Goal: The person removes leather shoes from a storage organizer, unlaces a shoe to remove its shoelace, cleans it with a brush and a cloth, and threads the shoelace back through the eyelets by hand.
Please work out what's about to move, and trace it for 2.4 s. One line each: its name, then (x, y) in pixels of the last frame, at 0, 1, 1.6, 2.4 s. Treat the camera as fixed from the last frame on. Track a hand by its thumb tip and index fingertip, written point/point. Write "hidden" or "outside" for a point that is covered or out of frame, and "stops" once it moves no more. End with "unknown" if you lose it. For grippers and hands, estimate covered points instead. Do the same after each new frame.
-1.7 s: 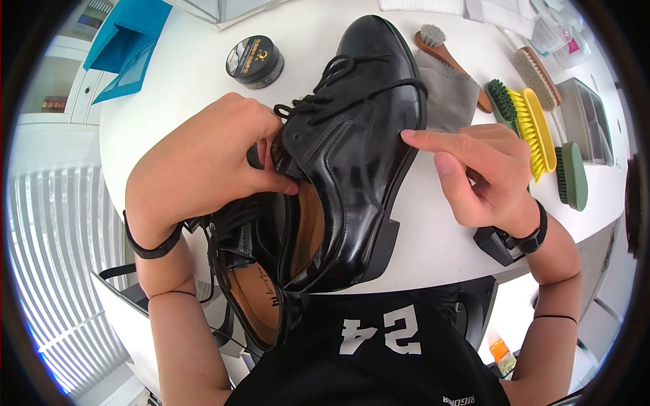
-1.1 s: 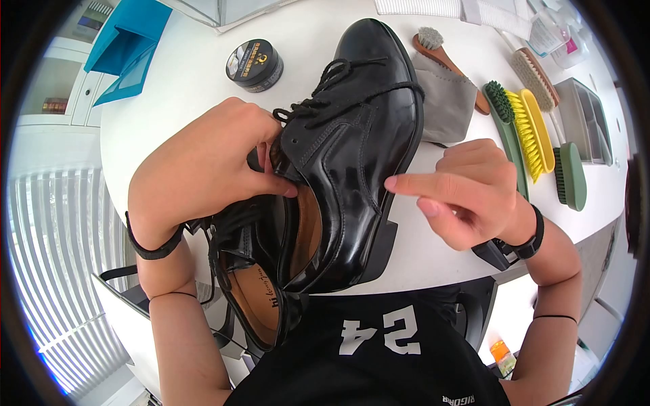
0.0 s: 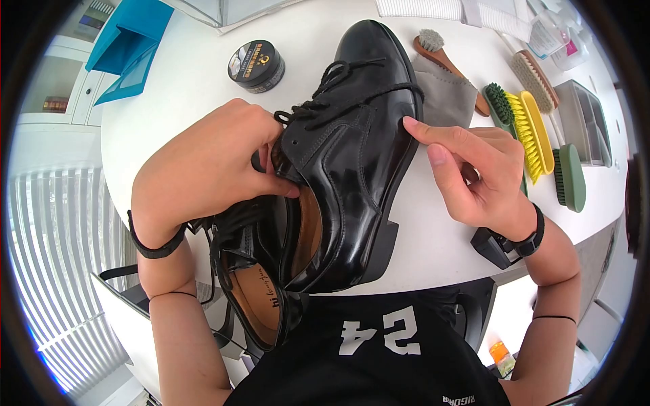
right hand: (438, 146)/(410, 127) (434, 143)/(415, 129) (435, 144)/(418, 130) (438, 145)/(424, 135)

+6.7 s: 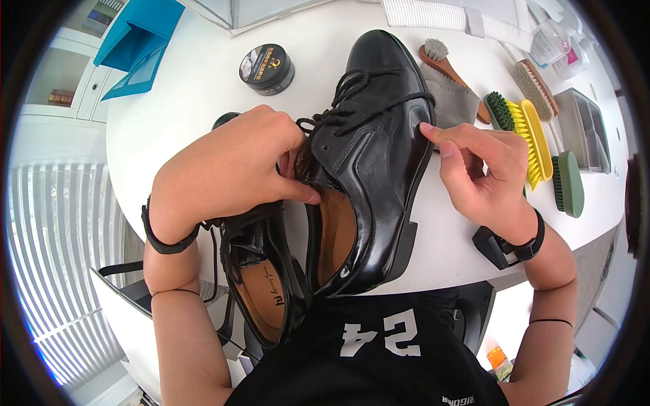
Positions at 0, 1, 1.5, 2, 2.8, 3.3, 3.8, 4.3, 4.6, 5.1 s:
black leather lace-up shoe: (372, 171) (376, 165) (379, 158) stops
left hand: (313, 201)/(269, 166) (333, 182)/(283, 165) (38, 275)/(38, 263) (39, 316)/(34, 295) (58, 351)/(49, 327) unknown
right hand: (440, 146)/(429, 138) (417, 138)/(443, 158) (418, 136)/(443, 155) (424, 134)/(446, 154) stops

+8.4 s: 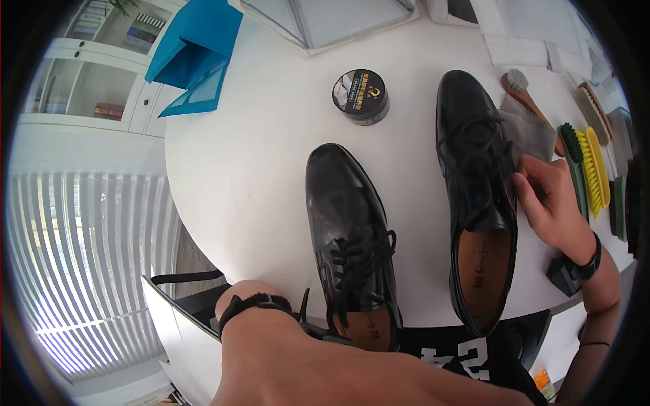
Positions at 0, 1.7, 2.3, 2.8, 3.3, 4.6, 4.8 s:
black leather lace-up shoe: (479, 199) (479, 199) (479, 199) (479, 199) (479, 199) (474, 211) (475, 212)

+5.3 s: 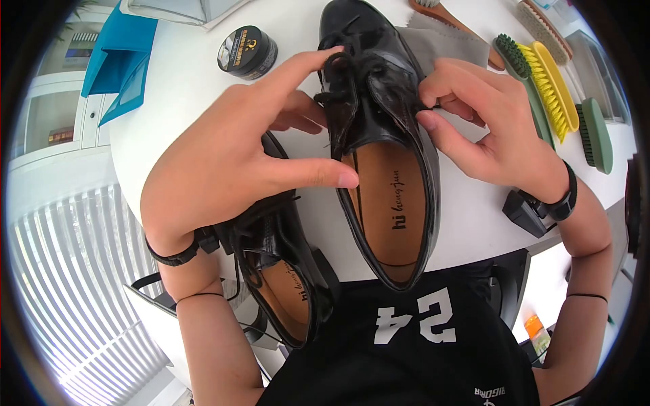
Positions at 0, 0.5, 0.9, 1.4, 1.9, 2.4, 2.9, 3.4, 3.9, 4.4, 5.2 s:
left hand: (335, 185)/(338, 53) (337, 138)/(372, 99) (339, 131)/(365, 91) (356, 142)/(377, 97) unknown
right hand: (426, 118)/(434, 102) (422, 146)/(407, 109) (420, 151)/(404, 112) (420, 151)/(402, 113) (418, 152)/(402, 112) stops

